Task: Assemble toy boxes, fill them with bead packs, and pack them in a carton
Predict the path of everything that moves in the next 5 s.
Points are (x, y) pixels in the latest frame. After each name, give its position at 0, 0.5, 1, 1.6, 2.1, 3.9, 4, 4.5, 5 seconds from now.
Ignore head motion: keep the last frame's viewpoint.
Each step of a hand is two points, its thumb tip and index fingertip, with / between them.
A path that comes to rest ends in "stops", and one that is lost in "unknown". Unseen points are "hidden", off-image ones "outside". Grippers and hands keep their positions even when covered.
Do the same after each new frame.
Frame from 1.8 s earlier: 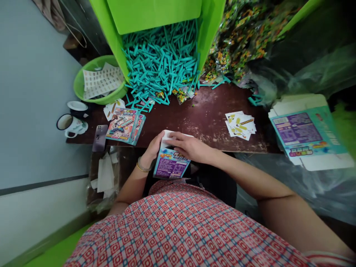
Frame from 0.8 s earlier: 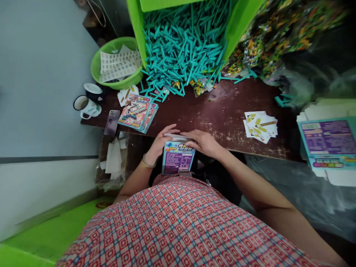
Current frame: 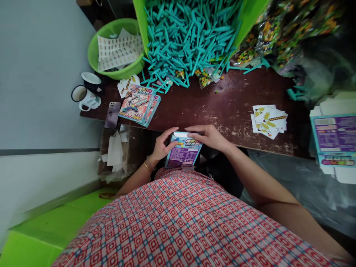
teal and purple toy box: (184, 151) (182, 150) (184, 149) (130, 99) stops
teal and purple toy box: (337, 139) (337, 139) (337, 139) (337, 139) outside (186, 146) (186, 145) (188, 149) (181, 130)
left hand: (177, 141)/(177, 130) (175, 143)/(174, 130) (175, 154)/(171, 144) (149, 111)/(138, 97) (203, 139)/(205, 131) (175, 123)/(181, 118) (175, 123)/(181, 117) (176, 131)/(181, 132) (154, 113)/(159, 105)
right hand: (187, 135)/(182, 132) (183, 135)/(177, 134) (195, 138)/(190, 129) (233, 135)/(227, 131) (330, 134)/(335, 127) (189, 121)/(184, 123) (188, 122)/(181, 122) (192, 137)/(182, 132) (193, 144)/(192, 123)

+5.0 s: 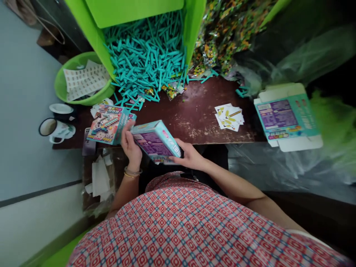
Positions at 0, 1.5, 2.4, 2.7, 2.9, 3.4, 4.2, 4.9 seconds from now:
teal and purple toy box: (156, 143) hidden (162, 136) (161, 136) (162, 135) (167, 130) (143, 142) (151, 133)
white card with yellow sword print: hidden (231, 104) (229, 107) (238, 103) (246, 101) (205, 105) hidden hidden
right hand: (170, 154)/(165, 135) (222, 111)/(227, 109) (229, 108)/(236, 107) (241, 103)/(242, 104) (250, 101)/(249, 107) (216, 106)/(211, 108) (143, 111)/(143, 105) (185, 143)/(179, 141)

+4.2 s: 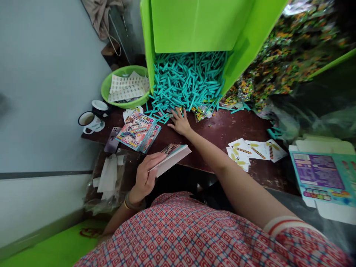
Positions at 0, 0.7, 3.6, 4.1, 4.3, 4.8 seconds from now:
teal and purple toy box: (170, 158) (178, 150) (179, 137) (179, 137) (179, 137) (184, 139)
clear pack of colorful beads: hidden hidden (226, 146) (214, 148) (207, 148) (238, 150)
black pegboard piece: hidden hidden (259, 140) (211, 142) (211, 146) (258, 149)
left hand: (157, 166)/(166, 157) (168, 156)/(176, 149) (231, 141)/(226, 146) (213, 147)/(213, 148) (217, 151)/(216, 151) (190, 148)/(196, 142)
right hand: (169, 124)/(170, 118) (207, 169)/(201, 165) (276, 158)/(271, 149) (227, 149)/(214, 150) (228, 144)/(212, 146) (292, 139)/(273, 138)

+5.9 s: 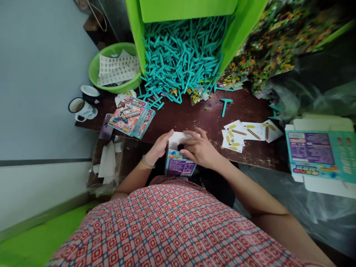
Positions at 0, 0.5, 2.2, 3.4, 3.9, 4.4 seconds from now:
teal and purple toy box: (181, 159) (182, 159) (146, 111) (119, 111) stops
teal and purple toy box: (322, 155) (322, 155) (322, 155) (185, 131) (182, 144) (182, 156)
left hand: (176, 129)/(179, 135) (178, 144)/(177, 140) (143, 138)/(133, 124) (186, 138)/(181, 130) (176, 139)/(167, 124) (169, 138)/(172, 127)
right hand: (180, 149)/(181, 151) (195, 139)/(191, 134) (219, 141)/(216, 134) (195, 146)/(202, 129) (196, 142)/(201, 129) (197, 142)/(191, 146)

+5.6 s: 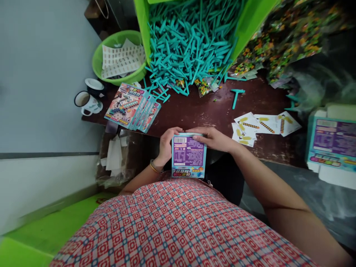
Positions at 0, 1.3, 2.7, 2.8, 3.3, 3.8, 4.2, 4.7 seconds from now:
teal and purple toy box: (189, 156) (198, 121) (186, 122) (179, 121) (201, 128) (186, 125) (180, 124) (185, 125)
white card with yellow sword print: hidden (235, 143) (203, 121) (193, 132) (264, 141) hidden hidden hidden
left hand: (173, 131)/(178, 136) (209, 139)/(212, 129) (175, 123)/(176, 124) (165, 120)/(167, 124) (188, 124)/(190, 124) (168, 125)/(173, 127) (163, 130)/(172, 125) (171, 127)/(177, 126)
right hand: (192, 139)/(184, 134) (223, 154)/(219, 145) (197, 133)/(202, 122) (190, 147)/(191, 135) (247, 137)/(239, 135) (223, 92)/(218, 94) (200, 104)/(208, 91) (211, 114)/(214, 108)

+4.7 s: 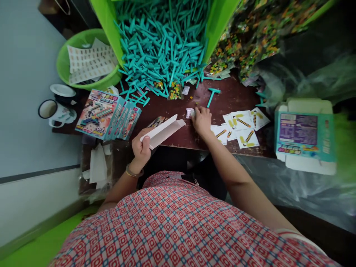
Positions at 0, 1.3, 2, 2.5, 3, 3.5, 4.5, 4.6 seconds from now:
teal and purple toy box: (163, 131) (155, 119) stops
clear pack of colorful beads: hidden (173, 111) (186, 115) (200, 124) (206, 127) (194, 128) (179, 130) (179, 130)
black pegboard piece: hidden hidden hidden hidden hidden (191, 131) (172, 118) (172, 118)
left hand: (147, 136)/(156, 133) (173, 115)/(175, 110) (184, 116)/(189, 114) (201, 125)/(204, 125) (209, 131)/(209, 126) (191, 129)/(191, 126) (181, 122)/(181, 122) (181, 122)/(181, 122)
right hand: (192, 115)/(194, 108) (216, 77)/(214, 70) (321, 78)/(312, 82) unknown

